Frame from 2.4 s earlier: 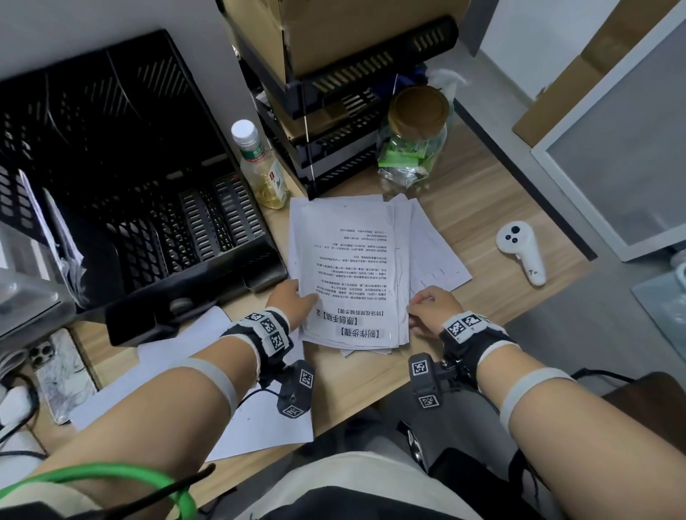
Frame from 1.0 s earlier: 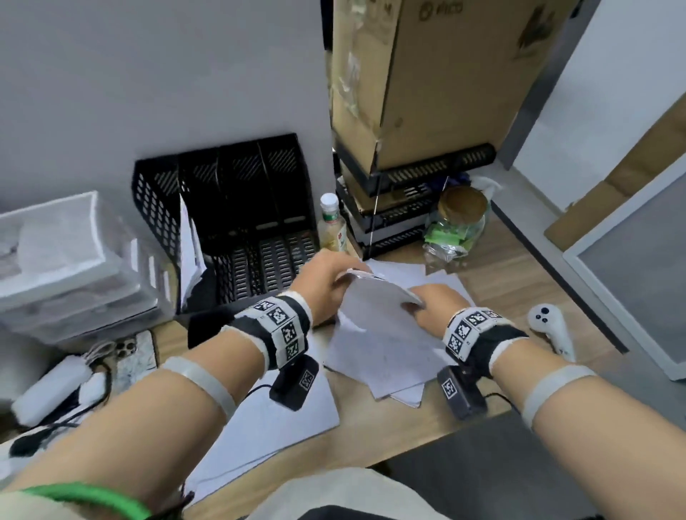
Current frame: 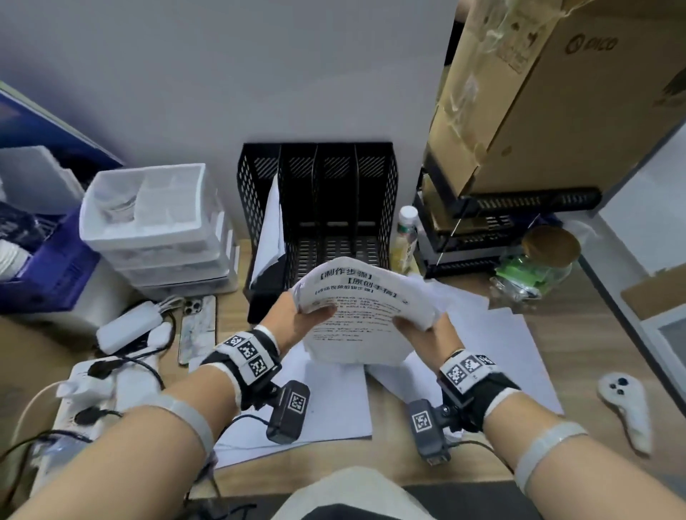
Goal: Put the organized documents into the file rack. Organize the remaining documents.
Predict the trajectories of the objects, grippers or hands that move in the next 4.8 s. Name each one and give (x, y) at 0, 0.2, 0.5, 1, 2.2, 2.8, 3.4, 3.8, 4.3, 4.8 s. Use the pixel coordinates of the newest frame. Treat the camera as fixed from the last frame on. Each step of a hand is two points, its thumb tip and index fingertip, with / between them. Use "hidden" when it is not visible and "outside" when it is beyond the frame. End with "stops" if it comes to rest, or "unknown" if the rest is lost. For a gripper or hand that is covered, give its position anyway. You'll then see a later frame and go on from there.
stack of printed pages with bold headings: (359, 309) (356, 335) (341, 284) (343, 197) (318, 182) (300, 211) (303, 227) stops
stack of contract papers with title page: (316, 402) (316, 402) (316, 402) (316, 402) (316, 402) (316, 402) (297, 390) (290, 387) (358, 377) (378, 384)
left hand: (335, 308)/(336, 284) (331, 329)/(329, 311) (315, 279)/(318, 281) (330, 265)/(331, 209) (300, 268)/(283, 217) (291, 266)/(290, 267) (230, 378)/(223, 364) (207, 426)/(214, 404) (256, 392)/(249, 398) (236, 384)/(239, 378)
right hand: (395, 318)/(395, 310) (388, 350)/(402, 345) (384, 316)/(405, 295) (349, 216)/(334, 201) (314, 185)/(313, 172) (281, 227)/(275, 222) (340, 395)/(346, 392) (333, 396)/(341, 391) (403, 405)/(414, 405) (437, 419)/(462, 424)

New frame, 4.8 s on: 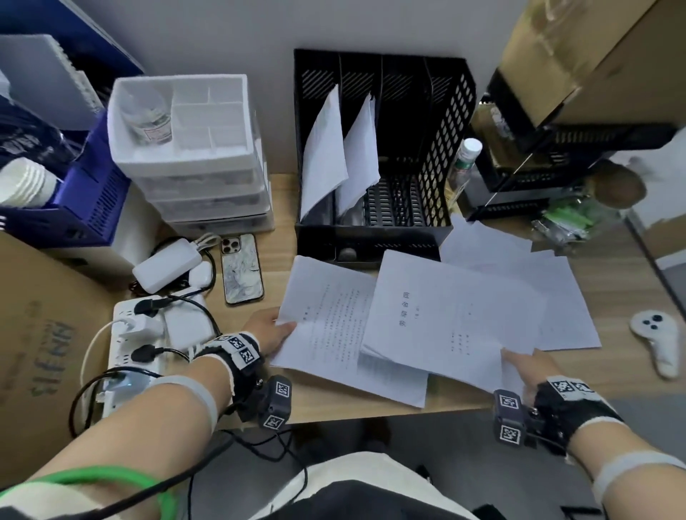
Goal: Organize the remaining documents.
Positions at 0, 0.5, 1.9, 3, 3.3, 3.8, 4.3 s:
stack of contract papers with title page: (429, 322) (377, 345) (373, 339) (375, 336) (390, 341) (346, 309) (279, 304)
white sheets with faint printed tables: (557, 300) (557, 300) (557, 300) (557, 300) (587, 322) (526, 319) (414, 317)
left hand: (295, 322)/(293, 316) (304, 328)/(299, 324) (307, 336)/(319, 318) (343, 316)/(351, 306) (362, 316)/(368, 307) (317, 293)/(318, 283) (237, 309)/(240, 294)
right hand: (498, 352)/(517, 356) (438, 369)/(451, 352) (436, 365)/(455, 339) (499, 384)/(511, 343) (515, 369)/(511, 348) (452, 341)/(434, 328) (369, 362)/(359, 356)

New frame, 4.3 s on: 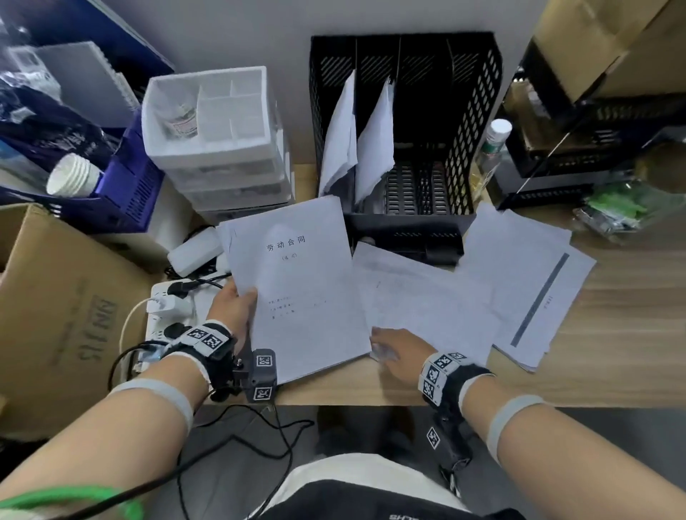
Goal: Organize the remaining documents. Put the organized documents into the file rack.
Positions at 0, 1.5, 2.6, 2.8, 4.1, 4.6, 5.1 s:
stack of contract papers with title page: (297, 289) (383, 329) (371, 329) (379, 326) (346, 317) (367, 334) (373, 240)
white sheets with faint printed tables: (423, 306) (368, 354) stops
white sheets with a dark stripe: (541, 298) (573, 338) (530, 404) (523, 361) stops
white sheet with a few lines of text: (509, 249) (509, 276) (498, 296) (520, 238) (414, 335) (368, 332) (376, 245)
left hand: (255, 293)/(259, 278) (349, 318)/(349, 313) (333, 318)/(333, 311) (342, 311)/(343, 305) (329, 307)/(333, 304) (342, 315)/(336, 306) (334, 256)/(329, 237)
right hand: (381, 350)/(372, 344) (496, 374)/(493, 327) (520, 256)/(497, 241) (601, 231)/(582, 205) (453, 391)/(437, 391) (435, 350)/(420, 325) (413, 252)/(413, 241)

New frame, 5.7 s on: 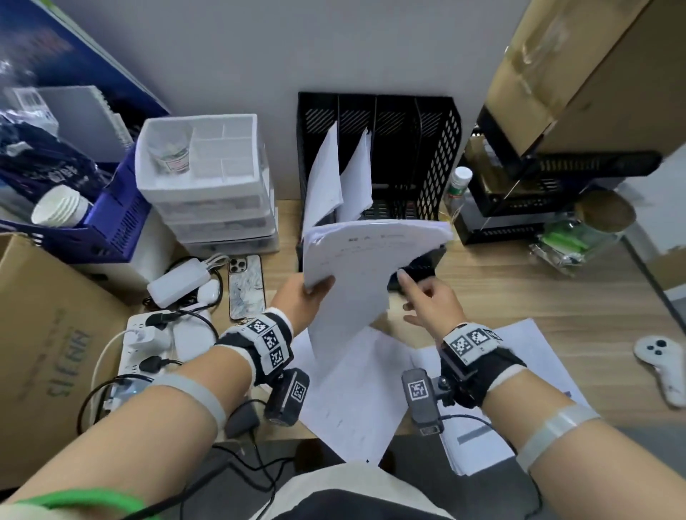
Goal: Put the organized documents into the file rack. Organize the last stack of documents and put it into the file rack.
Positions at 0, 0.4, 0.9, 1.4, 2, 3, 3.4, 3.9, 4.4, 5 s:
stack of contract papers with title page: (359, 273) (410, 166) (419, 154) (416, 137) (389, 177) (390, 187) stops
white sheets with faint printed tables: (354, 397) (354, 397) (354, 397) (354, 397) (354, 397) (351, 363) (376, 359) (359, 345) (392, 327) (483, 230)
white sheets with a dark stripe: (498, 397) (498, 397) (498, 397) (498, 397) (498, 397) (502, 382) (510, 377) (431, 361) (392, 332) (482, 231)
left hand: (333, 278)/(331, 285) (390, 210)/(389, 212) (417, 250)/(389, 183) (397, 224)/(379, 164) (392, 217)/(387, 221) (291, 344)/(267, 322) (306, 355)/(310, 353) (331, 356)/(337, 349) (352, 334)/(360, 323) (401, 279)/(380, 256)
right hand: (393, 275)/(407, 292) (375, 182)/(399, 159) (466, 149)/(447, 103) (444, 131)/(433, 104) (401, 181)/(394, 171) (493, 403)/(533, 390) (485, 429)/(484, 424) (419, 406)/(415, 404) (390, 396)/(420, 353) (495, 274)/(498, 272)

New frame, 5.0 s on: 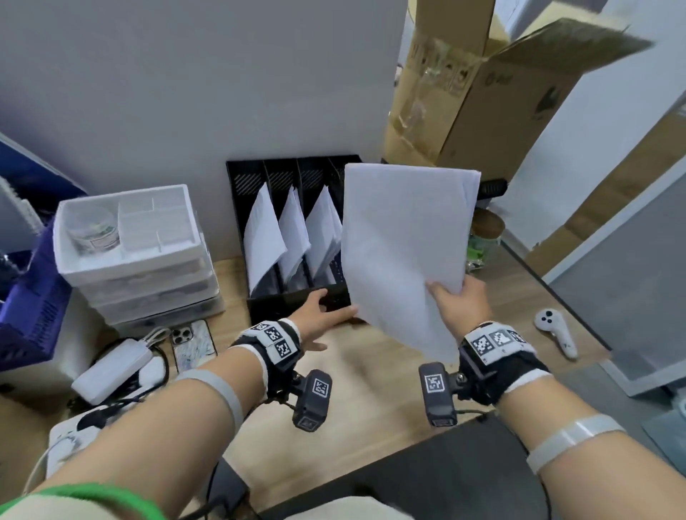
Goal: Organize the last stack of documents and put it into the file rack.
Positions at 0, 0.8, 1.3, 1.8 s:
white sheets with faint printed tables: (407, 252) (410, 217) (369, 175) (350, 200)
white sheets with a dark stripe: (407, 252) (420, 207) (377, 166) (358, 190)
left hand: (356, 304)/(330, 290) (385, 248)/(363, 243) (397, 247)/(356, 225) (371, 246)/(352, 229)
right hand: (427, 282)/(429, 280) (434, 204)/(430, 213) (382, 194)/(375, 178) (361, 236)/(354, 230)

